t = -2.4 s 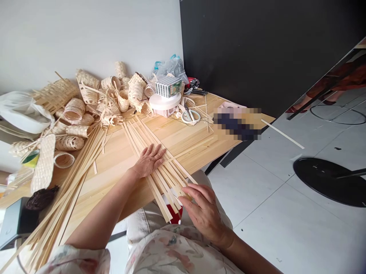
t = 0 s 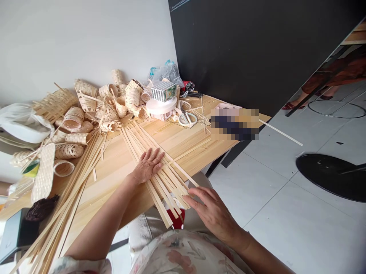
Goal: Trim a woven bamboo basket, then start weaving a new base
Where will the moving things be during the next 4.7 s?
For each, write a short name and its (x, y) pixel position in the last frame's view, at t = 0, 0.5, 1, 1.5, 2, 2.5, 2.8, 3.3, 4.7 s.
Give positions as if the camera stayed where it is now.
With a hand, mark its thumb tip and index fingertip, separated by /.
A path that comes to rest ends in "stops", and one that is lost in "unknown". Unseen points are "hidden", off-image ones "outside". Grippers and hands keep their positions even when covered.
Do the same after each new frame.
right hand: (196, 199)/(184, 199) (194, 197)/(184, 198) (188, 196)/(181, 195) (188, 194)/(181, 195) (192, 202)/(184, 198) (198, 206)/(187, 200) (200, 207)/(188, 201) (196, 199)/(187, 194) (185, 160)/(178, 160)

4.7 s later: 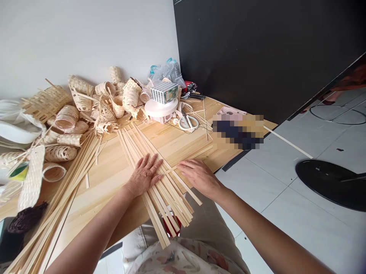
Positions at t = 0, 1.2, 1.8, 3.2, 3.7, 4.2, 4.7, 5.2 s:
long bamboo strip: (170, 167) (180, 148) (185, 131) hidden hidden hidden (166, 168) (165, 167)
right hand: (184, 169)/(177, 170) (218, 160)/(216, 158) (230, 130)/(228, 128) unknown

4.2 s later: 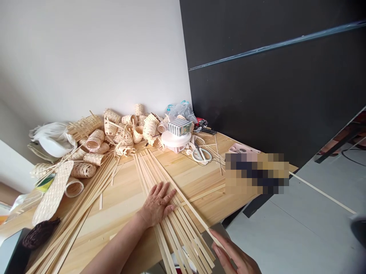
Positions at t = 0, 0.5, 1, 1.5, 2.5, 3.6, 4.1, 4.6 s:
row of parallel bamboo strips: (167, 209) (167, 210) (166, 208) (166, 206) (163, 201) stops
long bamboo strip: hidden (181, 199) (180, 197) (178, 195) (175, 193) stops
thin bamboo strip: (180, 205) (180, 205) (180, 205) (180, 205) (180, 205) (180, 205) (180, 205) (171, 210)

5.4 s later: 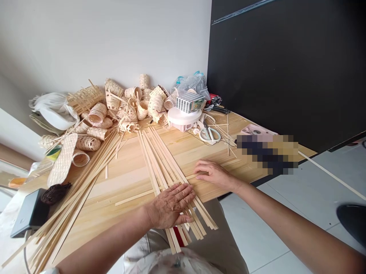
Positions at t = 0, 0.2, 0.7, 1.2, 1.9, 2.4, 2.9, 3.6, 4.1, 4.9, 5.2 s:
thin bamboo strip: (180, 180) (180, 179) (180, 177) (176, 180) (175, 179) (168, 164) (162, 154) (162, 154) (168, 165) (162, 157) (162, 156)
white-handled scissors: (209, 132) (209, 132) (209, 132) (209, 132) (209, 132) (209, 132) (205, 130) (224, 128) stops
right hand: (194, 175)/(195, 176) (193, 174)/(194, 176) (190, 170)/(191, 172) (190, 174)/(192, 176) (187, 173)/(191, 177) (175, 160)/(177, 162) (203, 134)/(206, 130) (223, 128)/(227, 127) (180, 169)/(177, 167) (169, 154)/(169, 155) (166, 152)/(167, 152)

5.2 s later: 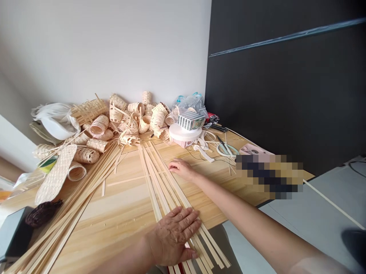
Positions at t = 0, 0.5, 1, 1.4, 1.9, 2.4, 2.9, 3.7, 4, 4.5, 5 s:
long bamboo strip: (179, 188) (179, 187) (179, 188) (181, 191) (180, 189) (177, 191) (174, 189) (179, 196) stops
left hand: (200, 258)/(203, 221) (199, 256)/(204, 221) (200, 259)/(203, 220) (185, 212)/(185, 189) (172, 189)/(173, 173) (170, 190)/(170, 174) stops
right hand: (167, 168)/(169, 168) (185, 159)/(184, 156) (186, 170)/(181, 171) (175, 167)/(168, 165) (171, 167)/(162, 158) (169, 167)/(162, 161) (168, 167)/(161, 162) (202, 244)/(196, 251) (200, 241)/(198, 250) (201, 236)/(197, 248) (197, 237)/(195, 248)

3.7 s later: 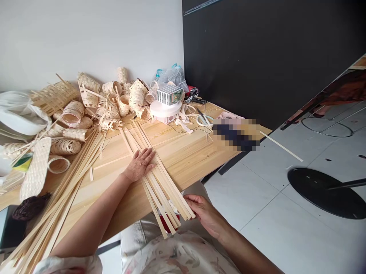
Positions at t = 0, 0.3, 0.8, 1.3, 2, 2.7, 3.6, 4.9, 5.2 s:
right hand: (182, 198)/(179, 204) (181, 196)/(180, 204) (180, 192)/(179, 202) (176, 194)/(177, 202) (183, 190)/(180, 185) (183, 189)/(178, 184) (163, 162)/(154, 157) (143, 157)/(135, 154) (142, 164)/(136, 161)

